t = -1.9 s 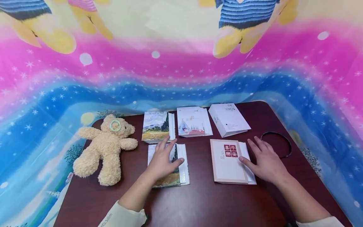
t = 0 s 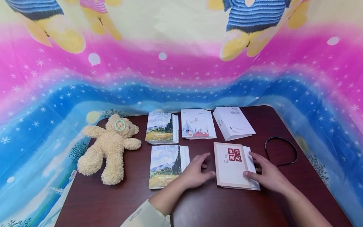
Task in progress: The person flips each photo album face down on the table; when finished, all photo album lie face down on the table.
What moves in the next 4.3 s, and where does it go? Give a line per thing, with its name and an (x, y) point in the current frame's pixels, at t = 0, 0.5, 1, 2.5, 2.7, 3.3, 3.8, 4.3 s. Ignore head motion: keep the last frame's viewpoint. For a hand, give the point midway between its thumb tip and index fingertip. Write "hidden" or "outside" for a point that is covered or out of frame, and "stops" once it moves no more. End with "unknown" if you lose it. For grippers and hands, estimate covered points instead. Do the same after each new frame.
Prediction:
beige photo album with red characters: (235, 166) (235, 166) (235, 166) (236, 165) (236, 164) (234, 164) (230, 164) (225, 163)
left hand: (215, 163) (221, 166) (223, 167) (223, 169) (223, 169) (224, 171) (224, 170) (225, 164)
right hand: (249, 164) (250, 163) (251, 161) (254, 151) (253, 152) (250, 152) (242, 151) (235, 149)

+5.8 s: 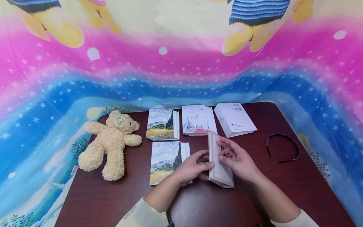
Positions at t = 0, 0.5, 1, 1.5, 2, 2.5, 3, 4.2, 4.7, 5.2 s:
beige photo album with red characters: (219, 160) (219, 160) (217, 161) (217, 161) (220, 161) (224, 162) stops
left hand: (216, 157) (212, 158) (209, 159) (206, 160) (209, 162) (215, 164) (219, 165) (206, 162) (203, 161) (201, 161)
right hand: (221, 149) (228, 151) (230, 153) (229, 155) (233, 156) (237, 156) (241, 156) (240, 157) (240, 156) (236, 153)

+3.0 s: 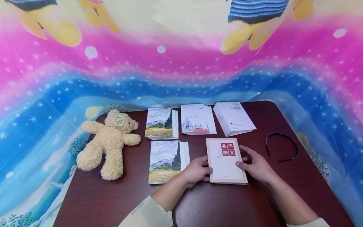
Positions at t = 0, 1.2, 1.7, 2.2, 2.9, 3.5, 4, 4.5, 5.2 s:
left hand: (218, 165) (205, 161) (202, 160) (200, 160) (188, 157) (178, 155) (170, 155) (162, 154) (155, 154)
right hand: (240, 155) (239, 156) (239, 156) (235, 152) (223, 151) (209, 151) (197, 154) (188, 159) (183, 163)

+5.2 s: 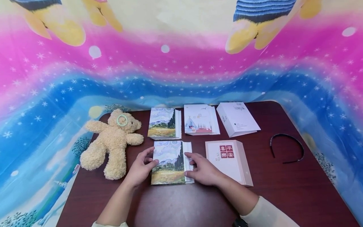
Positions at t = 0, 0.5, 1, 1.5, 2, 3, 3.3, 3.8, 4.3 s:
landscape painting photo album: (172, 163) (172, 163) (170, 162) (171, 161) (171, 159) (171, 158) (172, 158) (175, 157) (179, 156)
left hand: (158, 154) (161, 157) (160, 154) (161, 152) (161, 150) (164, 149) (165, 149) (163, 144) (166, 143)
right hand: (186, 163) (186, 164) (184, 165) (184, 163) (183, 163) (178, 165) (176, 163) (176, 152) (177, 146)

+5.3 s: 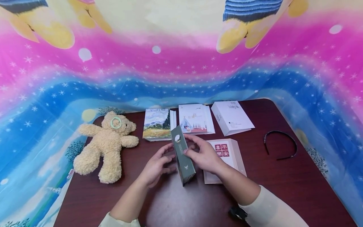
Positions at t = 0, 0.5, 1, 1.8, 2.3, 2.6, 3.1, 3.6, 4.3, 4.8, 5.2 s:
landscape painting photo album: (183, 156) (185, 157) (185, 158) (184, 161) (180, 164) (176, 166) (172, 166) stops
left hand: (174, 151) (175, 156) (173, 159) (167, 160) (161, 160) (158, 160) (154, 159) (152, 158) (157, 158) (166, 151) (175, 149)
right hand: (185, 143) (191, 144) (196, 145) (199, 150) (196, 155) (193, 157) (189, 160) (188, 162) (190, 161) (199, 156) (213, 147)

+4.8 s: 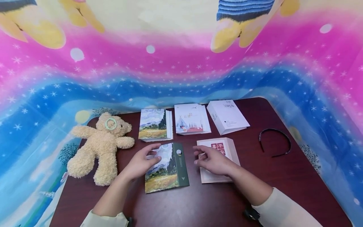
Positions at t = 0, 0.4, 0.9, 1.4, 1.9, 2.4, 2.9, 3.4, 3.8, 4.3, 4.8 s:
left hand: (163, 152) (171, 149) (181, 145) (187, 138) (195, 131) (202, 126) (208, 122) (218, 119) (222, 121) (223, 123) (223, 120)
right hand: (196, 156) (209, 146) (226, 139) (229, 133) (235, 125) (240, 118) (245, 117) (242, 115) (240, 115) (238, 116) (237, 116)

